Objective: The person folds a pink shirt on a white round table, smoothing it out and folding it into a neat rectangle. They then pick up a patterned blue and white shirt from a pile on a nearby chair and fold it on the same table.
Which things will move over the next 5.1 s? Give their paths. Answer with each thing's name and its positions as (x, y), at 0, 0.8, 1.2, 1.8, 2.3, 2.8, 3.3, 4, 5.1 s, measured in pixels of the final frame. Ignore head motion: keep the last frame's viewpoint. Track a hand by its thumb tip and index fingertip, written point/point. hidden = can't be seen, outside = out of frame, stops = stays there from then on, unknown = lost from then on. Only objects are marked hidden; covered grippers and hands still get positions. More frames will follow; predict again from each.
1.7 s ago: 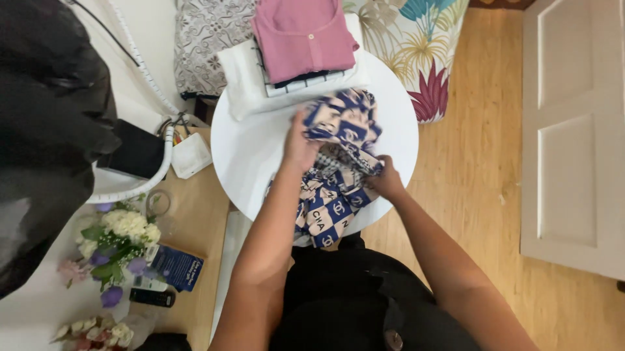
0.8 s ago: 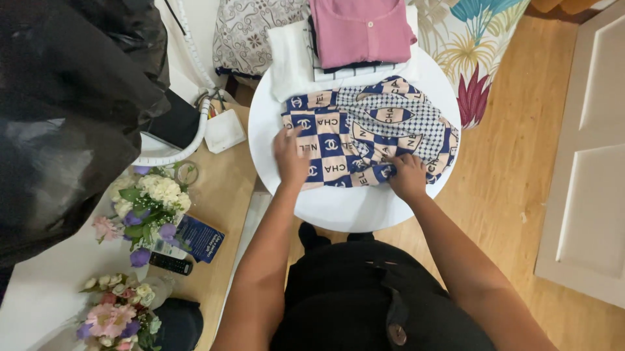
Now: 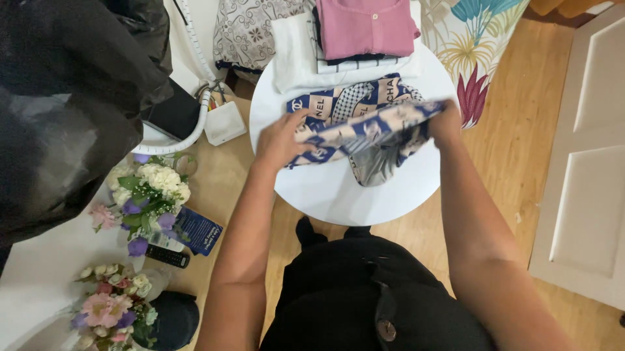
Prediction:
blue and cream checkered Chanel shirt: (363, 125) (361, 139) (354, 142) (340, 124) (350, 117) (348, 125) (386, 96) (371, 135) (365, 132)
left hand: (310, 137)/(297, 115) (329, 173)/(323, 169) (339, 192)/(333, 162) (317, 162)/(318, 148) (300, 152)/(296, 149) (304, 152)/(292, 147) (237, 119)/(236, 110) (355, 144)/(354, 133) (362, 159)/(353, 144)
right hand: (436, 110)/(437, 103) (411, 146)/(425, 133) (417, 143)/(428, 141) (413, 106)/(412, 103) (476, 131)/(482, 129) (391, 115)/(404, 110) (558, 34)/(544, 22) (479, 125)/(466, 97) (524, 119)/(524, 102)

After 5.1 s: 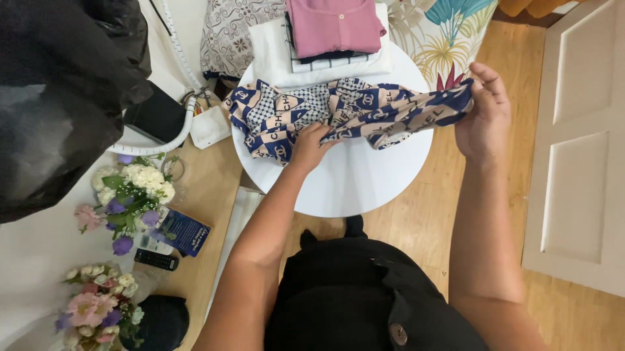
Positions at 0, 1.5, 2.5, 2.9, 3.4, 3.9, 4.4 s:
blue and cream checkered Chanel shirt: (337, 112) (354, 102) (392, 39) (344, 118) (342, 127) (336, 136) (337, 136)
left hand: (339, 142)/(330, 129) (340, 133)/(334, 119) (266, 67)/(262, 60) (309, 184)/(309, 165) (304, 199)/(307, 187) (303, 162)/(295, 141) (324, 172)/(287, 138)
right hand: (477, 82)/(476, 67) (473, 61)/(468, 45) (532, 23)/outside (449, 125)/(442, 126) (403, 144)/(398, 128) (369, 97)/(368, 93) (391, 67)/(386, 78)

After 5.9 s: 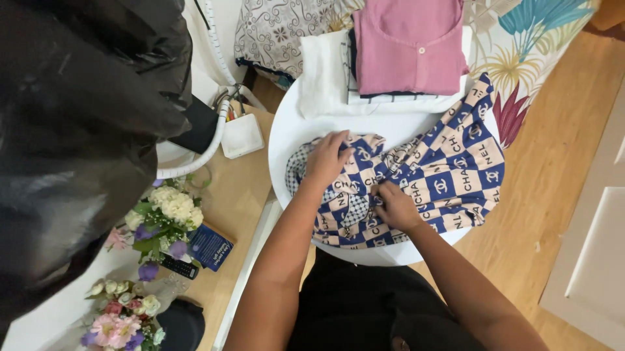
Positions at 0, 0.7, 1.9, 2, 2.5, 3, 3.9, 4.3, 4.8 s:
blue and cream checkered Chanel shirt: (395, 175) (393, 177) (377, 158) (377, 156) (370, 161) (372, 175) (392, 165) (394, 170) (387, 172)
left hand: (352, 147)/(348, 130) (289, 154)/(287, 150) (309, 195)/(307, 188) (294, 186)/(305, 179) (278, 196)/(271, 190) (284, 229)/(271, 219) (338, 222)/(336, 219) (361, 241)/(360, 235) (369, 209)/(371, 200)
right hand: (376, 207)/(370, 192) (401, 135)/(393, 126) (370, 234)/(365, 221) (370, 225)/(366, 215) (378, 214)/(377, 208) (385, 237)/(380, 220) (444, 224)/(447, 210) (466, 232)/(465, 231) (493, 157)/(495, 150)

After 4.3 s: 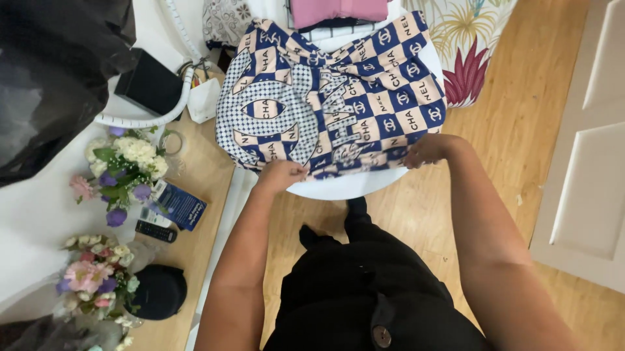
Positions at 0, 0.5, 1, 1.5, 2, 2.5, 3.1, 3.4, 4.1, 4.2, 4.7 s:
blue and cream checkered Chanel shirt: (330, 105) (323, 107) (344, 106) (343, 103) (347, 93) (337, 108) (329, 106) (322, 110) (314, 117) (314, 120) (322, 117)
left hand: (305, 177)/(304, 172) (305, 141)/(306, 131) (334, 113)/(332, 97) (319, 62)/(320, 74) (343, 81)/(337, 69) (331, 157)/(314, 135) (290, 192)/(289, 184) (268, 183)/(268, 180) (238, 178)/(240, 175) (233, 184)/(235, 178) (249, 198)/(259, 195)
right hand: (408, 163)/(409, 163) (425, 85)/(427, 79) (469, 69)/(475, 62) (397, 45)/(400, 38) (420, 45)/(432, 11) (388, 125)/(391, 102) (335, 184)/(332, 175) (339, 184)/(336, 176) (358, 166)/(357, 161) (367, 166)/(361, 161) (367, 189)/(356, 186)

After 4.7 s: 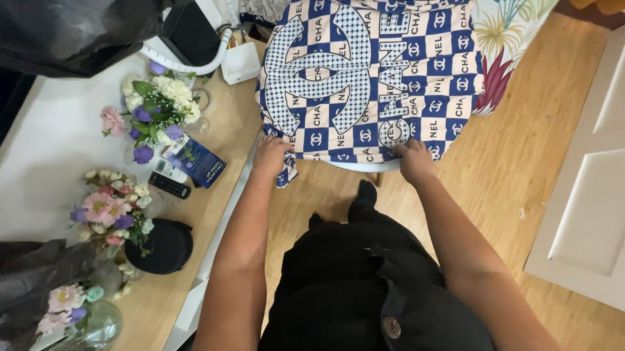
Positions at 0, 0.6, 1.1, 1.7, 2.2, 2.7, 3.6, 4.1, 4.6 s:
blue and cream checkered Chanel shirt: (371, 76) (374, 80) (385, 77) (389, 78) (393, 76) (392, 79) (383, 81) (371, 74) (373, 75)
left hand: (282, 153)/(293, 151) (336, 141)/(327, 117) (401, 131)/(403, 97) (457, 121)/(464, 80) (457, 139)/(463, 82) (454, 124)/(450, 77) (386, 137)/(363, 103) (287, 124)/(273, 110) (280, 123)/(277, 125)
right hand: (405, 157)/(393, 153) (409, 152)/(409, 148) (474, 126)/(473, 119) (506, 130)/(502, 129) (497, 103)/(487, 107) (514, 102)/(511, 109) (439, 60)/(456, 34) (368, 115)/(364, 93) (319, 145)/(309, 122)

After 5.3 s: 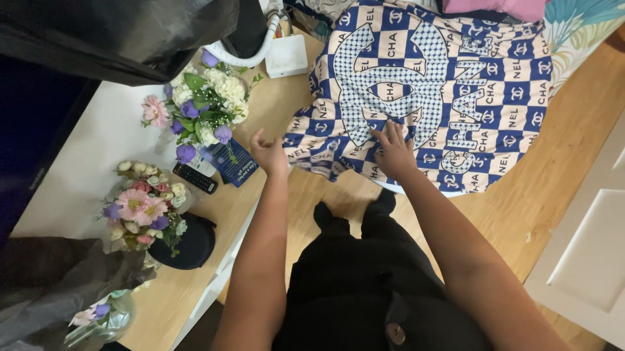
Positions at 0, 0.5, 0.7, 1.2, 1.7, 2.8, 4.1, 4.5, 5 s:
blue and cream checkered Chanel shirt: (430, 98) (435, 90) (432, 93) (456, 105) (469, 110) (469, 99) (445, 99) (444, 104) (435, 103)
left hand: (281, 138)/(264, 129) (382, 179)/(386, 171) (392, 182)/(393, 178) (440, 207)/(452, 190) (471, 207)/(469, 198) (476, 191)/(511, 155) (392, 179)/(395, 175) (391, 180)/(391, 176) (332, 164)/(334, 165)
right hand: (376, 156)/(372, 131) (404, 184)/(410, 176) (408, 187)/(413, 183) (463, 203)/(462, 196) (501, 203)/(501, 196) (522, 173)/(532, 164) (440, 187)/(438, 176) (447, 188)/(440, 178) (447, 184)/(442, 179)

